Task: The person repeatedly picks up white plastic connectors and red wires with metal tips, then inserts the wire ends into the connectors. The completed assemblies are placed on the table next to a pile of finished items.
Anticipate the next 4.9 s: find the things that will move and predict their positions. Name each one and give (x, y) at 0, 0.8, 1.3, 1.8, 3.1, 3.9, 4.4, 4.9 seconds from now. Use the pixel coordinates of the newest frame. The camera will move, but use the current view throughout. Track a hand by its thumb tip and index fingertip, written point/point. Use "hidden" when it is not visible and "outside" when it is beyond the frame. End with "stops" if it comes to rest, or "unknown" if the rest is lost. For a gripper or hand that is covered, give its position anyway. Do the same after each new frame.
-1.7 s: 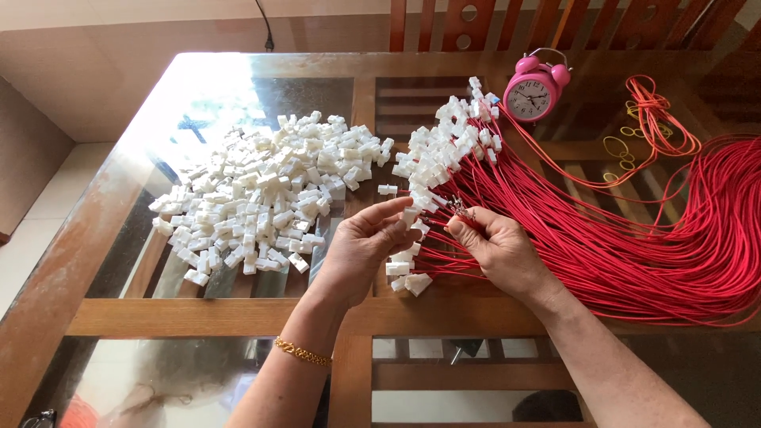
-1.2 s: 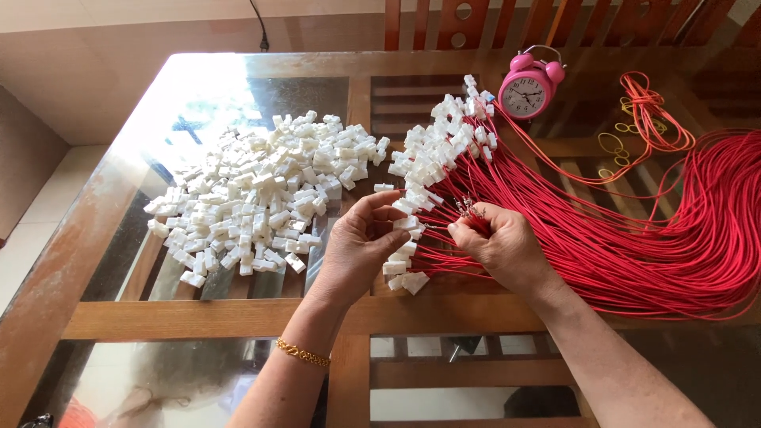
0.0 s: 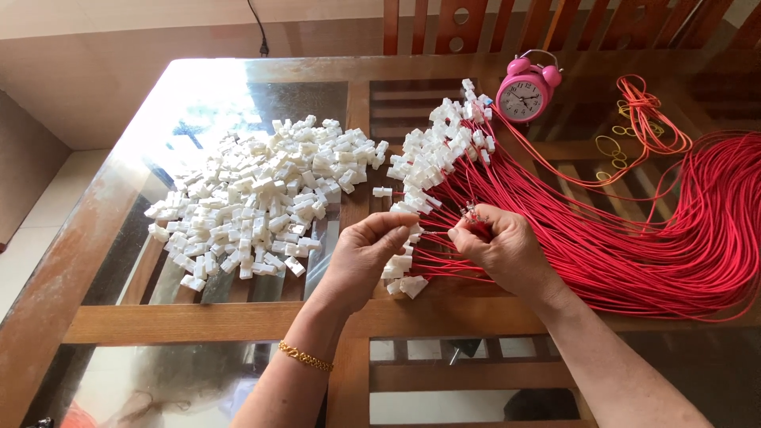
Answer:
bunch of red wires with metal tips: (477, 224) (480, 221) (474, 224) (470, 226) (453, 230) (469, 223) (467, 219) (461, 219)
left hand: (411, 227)/(417, 215) (409, 232)/(401, 200) (414, 236)/(407, 202) (413, 237)/(409, 207) (430, 234)/(433, 220) (419, 229)/(420, 230) (397, 228)/(397, 219) (321, 253)/(317, 242)
right hand: (453, 235)/(454, 240) (456, 232)/(456, 236) (452, 237)/(451, 239) (445, 239)/(445, 239) (433, 236)/(441, 255) (445, 231)/(445, 230) stops

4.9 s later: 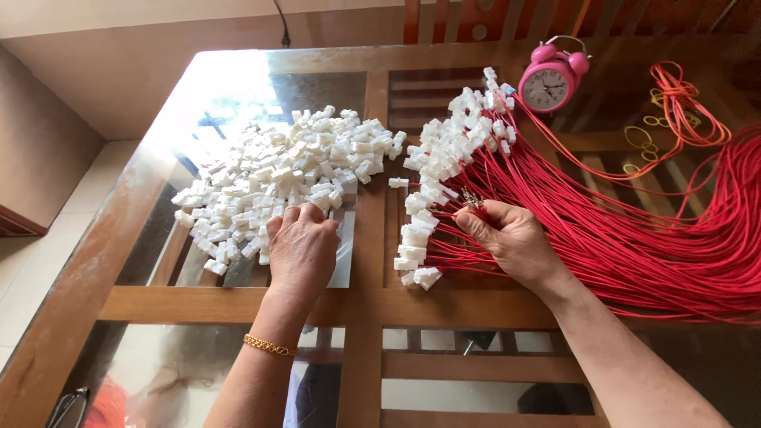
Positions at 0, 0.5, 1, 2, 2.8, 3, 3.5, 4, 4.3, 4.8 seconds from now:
bunch of red wires with metal tips: (477, 210) (498, 206) (498, 207) (492, 216) (488, 218) (488, 217) (489, 217) (498, 213) (494, 215) (489, 219)
white plastic connector: hidden (423, 206) (427, 215) (435, 222) (435, 223) (434, 223) (438, 224) (433, 219) (435, 220) (438, 223)
left hand: (337, 242)/(334, 231) (437, 218)/(431, 196) (440, 228)/(436, 202) (451, 235)/(445, 214) (451, 235)/(447, 213) (450, 235)/(447, 213) (450, 236)/(446, 215) (442, 227)/(444, 211) (444, 230)/(445, 212) (447, 232)/(447, 213)
right hand: (459, 218)/(456, 221) (472, 213)/(474, 218) (473, 223)/(473, 224) (465, 231)/(463, 230) (468, 233)/(467, 230) (463, 231)/(462, 229) (468, 232)/(466, 228) (472, 229)/(470, 228) (469, 231)/(469, 230) (465, 231)/(466, 230)

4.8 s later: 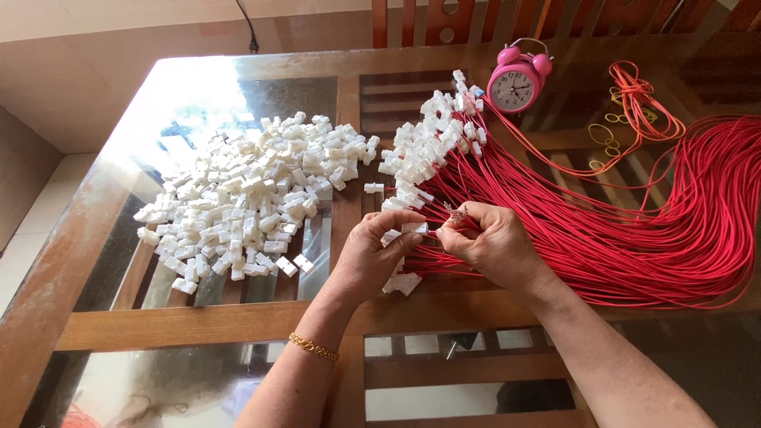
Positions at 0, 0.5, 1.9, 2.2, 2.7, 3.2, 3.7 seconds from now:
bunch of red wires with metal tips: (464, 221) (463, 220) (442, 223) (445, 218) (457, 213) (463, 214) (461, 220)
left hand: (423, 237)/(422, 217) (424, 238)/(424, 220) (425, 225)/(422, 218) (422, 224)/(421, 221) (412, 217)/(414, 213) (418, 220)/(421, 217) (415, 229)/(417, 228)
right hand: (441, 235)/(441, 234) (442, 236)/(440, 234) (425, 234)/(430, 247) (431, 228)/(434, 241) (434, 220)/(440, 228) (434, 222)/(437, 222) (439, 232)/(442, 235)

